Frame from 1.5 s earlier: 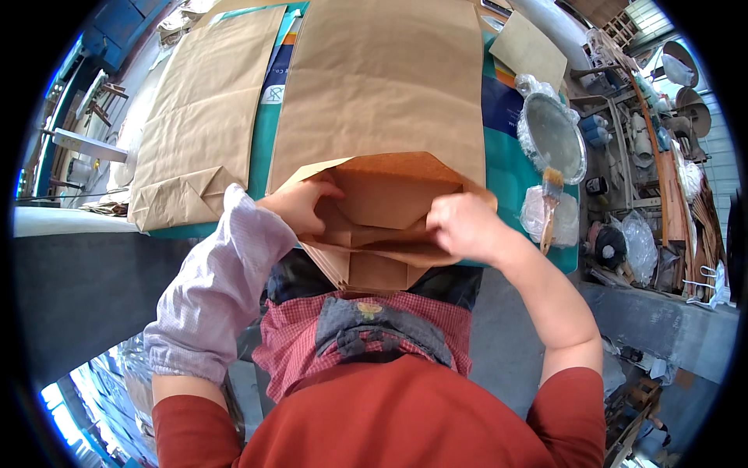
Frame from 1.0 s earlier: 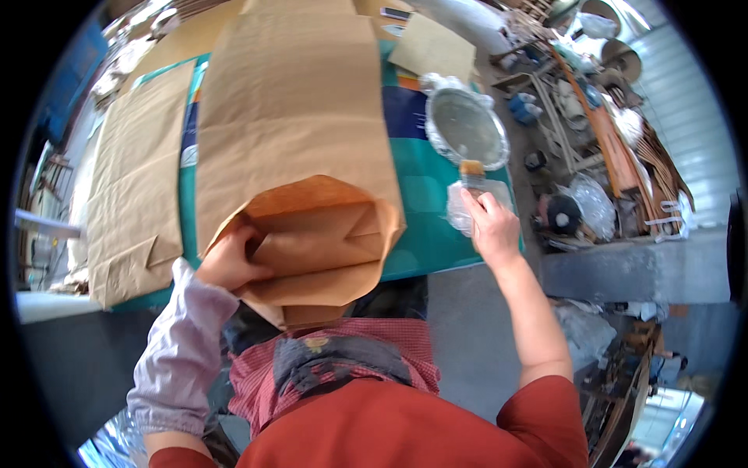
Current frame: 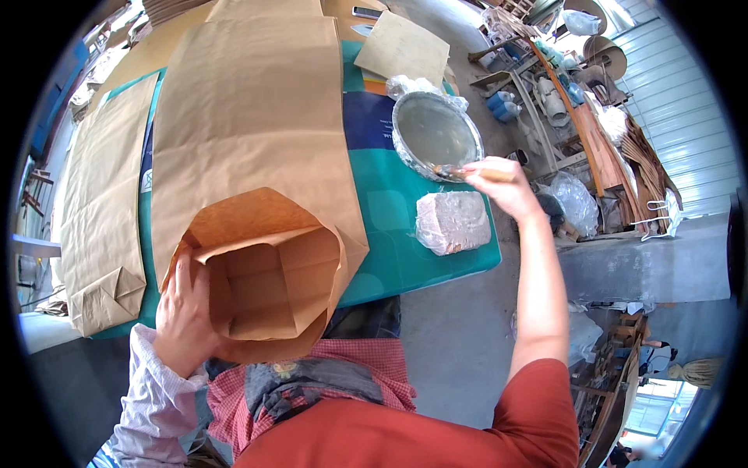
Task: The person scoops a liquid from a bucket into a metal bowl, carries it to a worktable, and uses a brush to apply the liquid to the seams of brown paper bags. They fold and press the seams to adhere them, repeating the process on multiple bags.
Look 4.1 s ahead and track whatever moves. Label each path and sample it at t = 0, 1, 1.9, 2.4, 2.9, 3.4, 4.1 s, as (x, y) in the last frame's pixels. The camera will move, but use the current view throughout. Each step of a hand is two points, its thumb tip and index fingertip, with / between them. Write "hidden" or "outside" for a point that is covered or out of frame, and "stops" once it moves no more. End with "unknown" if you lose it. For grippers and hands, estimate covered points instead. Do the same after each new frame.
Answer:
wooden-handled paintbrush: (470, 173) (256, 288) (257, 285) (266, 276) (327, 277) (295, 206) (251, 207)
brown paper bag: (255, 164) (220, 197) (231, 193) (240, 186) (240, 184) (225, 194) (238, 187)
left hand: (229, 332)/(204, 268) (247, 330)/(216, 243) (228, 322)/(215, 302) (224, 268)/(216, 266) (223, 261)/(222, 261) (223, 279)/(222, 268) (234, 280)/(220, 238)
right hand: (471, 177)/(469, 169) (254, 275)/(258, 278) (263, 289)/(254, 279) (262, 268)/(265, 273) (333, 259)/(332, 254) (328, 208)/(303, 200) (275, 200)/(263, 200)

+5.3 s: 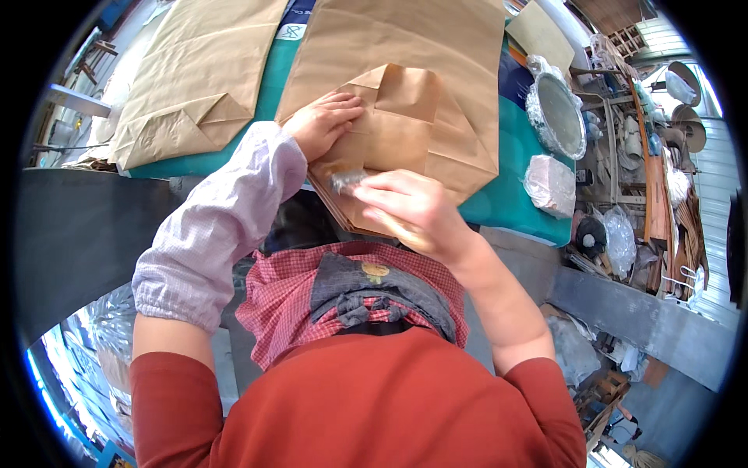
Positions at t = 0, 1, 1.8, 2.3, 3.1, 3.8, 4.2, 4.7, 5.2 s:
wooden-handled paintbrush: (374, 199) (415, 259) (457, 84) (406, 74) (558, 179) stops
brown paper bag: (395, 70) (394, 94) (401, 63) (403, 51) (409, 55) (403, 71) (405, 68) (403, 65) (402, 63)
left hand: (351, 131)/(363, 109) (350, 126)/(365, 105) (345, 137)/(360, 113) (348, 136)/(349, 118) (338, 100)/(344, 71) (320, 168)/(349, 144) (314, 193)/(345, 179) (340, 146)/(329, 144) (360, 118)/(331, 125)
right hand: (377, 223)/(372, 204) (411, 262)/(412, 249) (455, 82)/(456, 84) (402, 72)/(403, 72) (472, 152)/(475, 139) (450, 195)/(431, 168) (436, 225)/(436, 202) (438, 165)/(447, 169) (429, 141)/(446, 153)

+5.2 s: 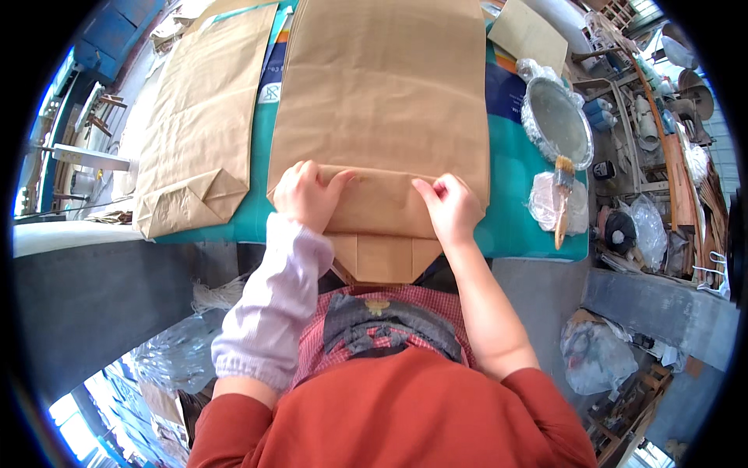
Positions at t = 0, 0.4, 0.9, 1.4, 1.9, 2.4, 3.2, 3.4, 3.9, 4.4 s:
brown paper bag: (381, 103) (383, 100) (337, 60) (202, 120) stops
brown paper bag: hidden hidden (403, 112) (378, 86) (379, 91) (384, 100) (393, 93) (395, 89) (383, 98) (379, 102)
left hand: (345, 175)/(319, 187) (357, 231)/(351, 172) (312, 180)/(309, 170) (183, 219)/(185, 196) (330, 160)/(325, 134) (358, 217)/(363, 170) (356, 154)/(344, 134) (327, 154)/(343, 149) (352, 131)/(351, 100) (347, 235)/(359, 219)
right hand: (418, 184)/(438, 193) (378, 238)/(402, 183) (420, 189)/(427, 152) (413, 192)/(411, 167) (433, 172)/(447, 149) (395, 221)/(393, 173) (440, 164)/(444, 149) (357, 167)/(362, 165) (404, 179)/(405, 160) (425, 224)/(417, 199)

